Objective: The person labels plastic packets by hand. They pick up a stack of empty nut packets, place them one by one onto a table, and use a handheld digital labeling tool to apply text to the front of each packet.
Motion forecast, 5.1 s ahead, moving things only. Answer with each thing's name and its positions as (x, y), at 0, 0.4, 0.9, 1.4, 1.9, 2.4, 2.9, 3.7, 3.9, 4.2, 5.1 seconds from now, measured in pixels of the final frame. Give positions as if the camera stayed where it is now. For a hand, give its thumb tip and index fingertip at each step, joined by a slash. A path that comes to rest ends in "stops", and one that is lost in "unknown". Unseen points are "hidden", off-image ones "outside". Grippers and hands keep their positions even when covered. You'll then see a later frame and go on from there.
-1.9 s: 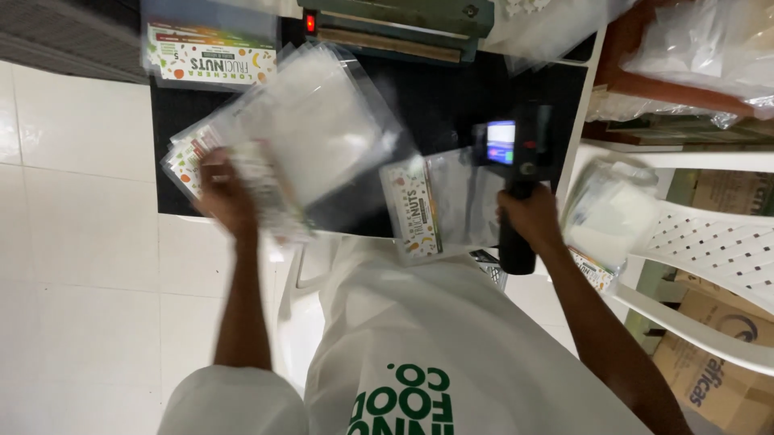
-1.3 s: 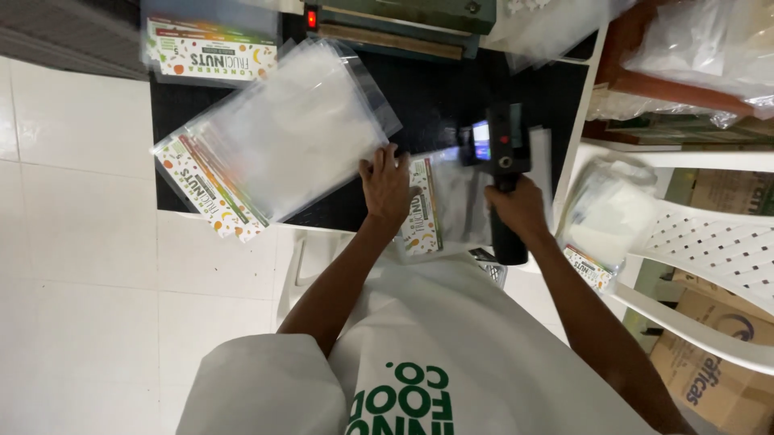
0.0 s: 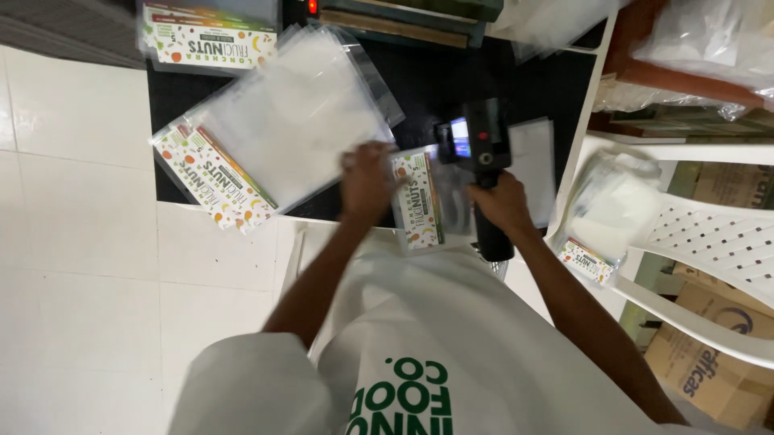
black handheld label printer: (484, 163) (539, 162) (485, 168) (518, 162) (544, 165) (543, 165) (482, 170) (521, 169) (487, 172) (488, 170) (477, 174)
clear nut packet: (466, 191) (469, 189) (280, 132) (280, 132) (280, 132) (280, 132) hidden hidden hidden hidden hidden
clear nut packet: hidden hidden (464, 189) (467, 190) (472, 193) (449, 176) (279, 129) (279, 129) hidden hidden hidden
clear nut packet: hidden hidden hidden hidden hidden hidden (465, 190) (369, 150) (286, 134) (283, 134) hidden
left hand: (399, 176)/(382, 150) (415, 171)/(405, 151) (192, 123)/(131, 130) (410, 183)/(395, 146) (415, 194)/(402, 150) (387, 148)/(382, 142) (189, 148)/(161, 142) (274, 154)/(279, 158) (186, 144)/(147, 141) (402, 181)/(369, 139) (206, 123)/(141, 133)
right hand: (471, 187)/(481, 195) (511, 186)/(517, 191) (474, 196)/(480, 196) (499, 183)/(507, 193) (516, 189)/(521, 191) (513, 186)/(519, 189) (472, 195)/(479, 200) (492, 193)/(504, 202) (475, 197)/(479, 205) (478, 186)/(486, 198) (467, 202)/(468, 206)

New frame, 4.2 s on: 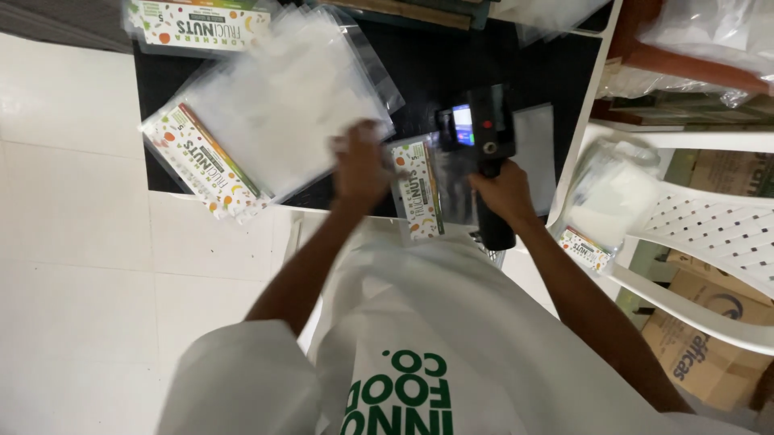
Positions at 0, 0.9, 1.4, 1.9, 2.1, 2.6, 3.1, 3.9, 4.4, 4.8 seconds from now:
black handheld label printer: (486, 157) (475, 161) (526, 153) (532, 154) (506, 155) (493, 158) (552, 141) (512, 114) stops
clear nut packet: hidden (464, 176) (470, 181) (398, 140) (294, 129) (272, 125) (272, 125) hidden hidden hidden
clear nut packet: hidden hidden hidden (464, 183) (464, 183) (467, 181) (465, 177) (278, 131) hidden hidden
stack of clear nut packets: hidden hidden hidden hidden hidden hidden hidden (276, 118) (276, 118) (305, 139)
left hand: (399, 168)/(365, 124) (194, 107)/(125, 117) (408, 179)/(393, 132) (317, 134)/(320, 128) (190, 120)/(193, 125) (404, 156)/(388, 135) (403, 160)/(394, 144) (224, 164)/(183, 196) (226, 153)/(211, 158) (259, 172)/(210, 155)
right hand: (477, 173)/(485, 186) (465, 189)/(466, 193) (499, 173)/(507, 182) (498, 180)/(505, 179) (482, 180)/(492, 193) (477, 174)/(487, 190) (515, 165)/(527, 164) (467, 153)/(487, 144) (360, 97)/(375, 93) (386, 126)/(395, 107)

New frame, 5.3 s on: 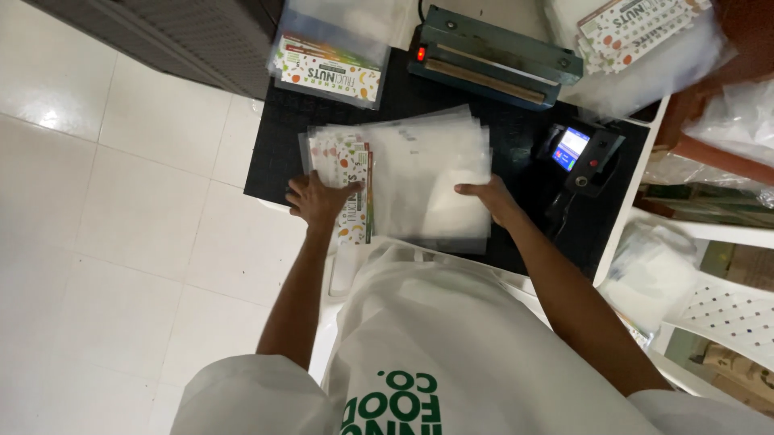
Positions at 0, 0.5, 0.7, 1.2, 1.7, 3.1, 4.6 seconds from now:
stack of clear nut packets: (399, 181) (404, 177) (415, 155) (417, 163) (657, 218) (657, 275) (664, 275)
stack of clear nut packets: (635, 42) (635, 42) (635, 42) hidden hidden hidden outside
left hand: (365, 184)/(317, 174) (365, 187)/(338, 176) (365, 176)/(340, 157) (378, 178)/(355, 141) (583, 195)/(579, 165) (630, 323)/(631, 291) (653, 67)/outside
right hand: (448, 187)/(464, 170) (458, 181)/(468, 170) (475, 181)/(500, 157) (491, 211)/(496, 206) (684, 259)/(708, 279) (648, 308)/(680, 304) outside/(691, 2)

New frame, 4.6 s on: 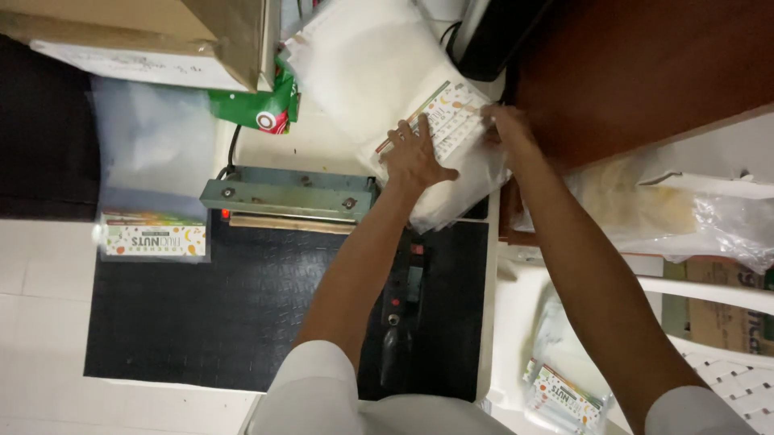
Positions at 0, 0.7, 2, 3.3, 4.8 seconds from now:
black handheld label printer: (399, 308) (399, 308) (399, 308) (399, 308) (415, 293)
stack of clear nut packets: (393, 85) (398, 77) (128, 348) (178, 408) (221, 404)
left hand: (459, 181)/(420, 116) (414, 100)/(408, 105) (88, 391)/(72, 370) (108, 418)/(63, 382) (129, 418)/(181, 391)
right hand: (480, 105)/(485, 112) (483, 78)/(457, 98) (295, 331)/(290, 333) (291, 351)/(299, 318) (389, 317)/(413, 308)

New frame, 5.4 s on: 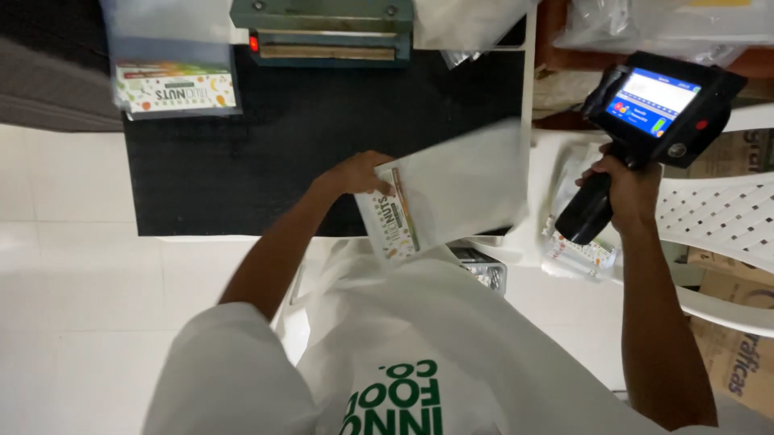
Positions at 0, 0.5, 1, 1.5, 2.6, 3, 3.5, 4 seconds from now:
black handheld label printer: (641, 135) (502, 153) (441, 155) (462, 144) (426, 159) (452, 146) (434, 157) (452, 146)
stack of clear nut packets: (445, 191) (438, 192) (432, 188) (425, 190) stops
clear nut packet: hidden hidden (442, 189) (437, 185) (239, 170) (239, 170) hidden hidden
clear nut packet: hidden hidden hidden hidden (435, 193) (433, 192) (245, 169) (243, 168)
left hand: (392, 194)/(400, 175) (392, 177)/(373, 166) (397, 173)/(372, 166) (390, 168)/(371, 163) (378, 189)/(355, 163) (379, 182)/(367, 170) (175, 183)/(141, 185) (381, 188)/(364, 168)
right hand: (593, 165)/(598, 153) (478, 189)/(485, 182) (443, 184)/(455, 191) (459, 177)/(472, 183) (431, 185)/(445, 193) (454, 178)/(467, 182) (445, 193)/(447, 196) (455, 177)/(467, 185)

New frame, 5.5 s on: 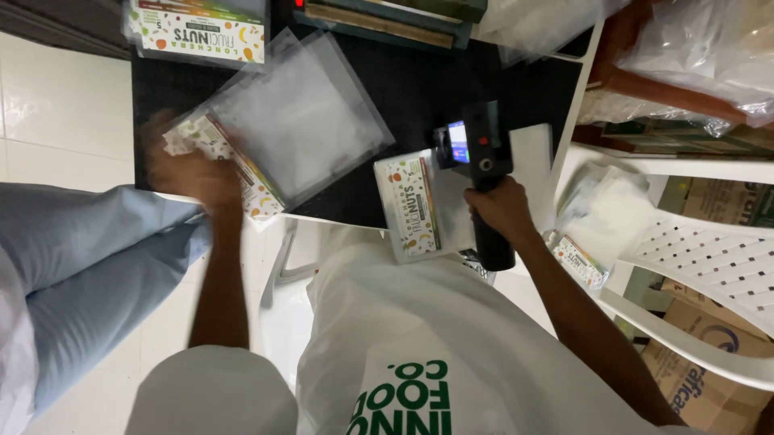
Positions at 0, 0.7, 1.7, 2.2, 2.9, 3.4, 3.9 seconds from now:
black handheld label printer: (481, 169) (515, 169) (552, 171) (541, 171) (488, 169) (529, 169) (484, 173)
clear nut packet: (460, 196) (378, 160) (275, 135) (275, 135) hidden hidden hidden
clear nut packet: hidden (460, 200) (470, 199) (393, 159) (275, 136) (275, 136) hidden
clear nut packet: hidden hidden hidden (462, 201) (466, 197) (392, 160) (278, 136)
left hand: (231, 142)/(188, 141) (290, 158)/(289, 144) (414, 197)/(390, 145) (297, 153)/(299, 141) (411, 194)/(397, 154) (315, 155)/(320, 150) (392, 182)/(371, 145)
right hand: (465, 193)/(476, 201) (490, 194)/(498, 203) (516, 195)/(528, 196) (509, 199)/(517, 205) (474, 189)/(484, 198) (498, 194)/(506, 199) (471, 194)/(479, 206)

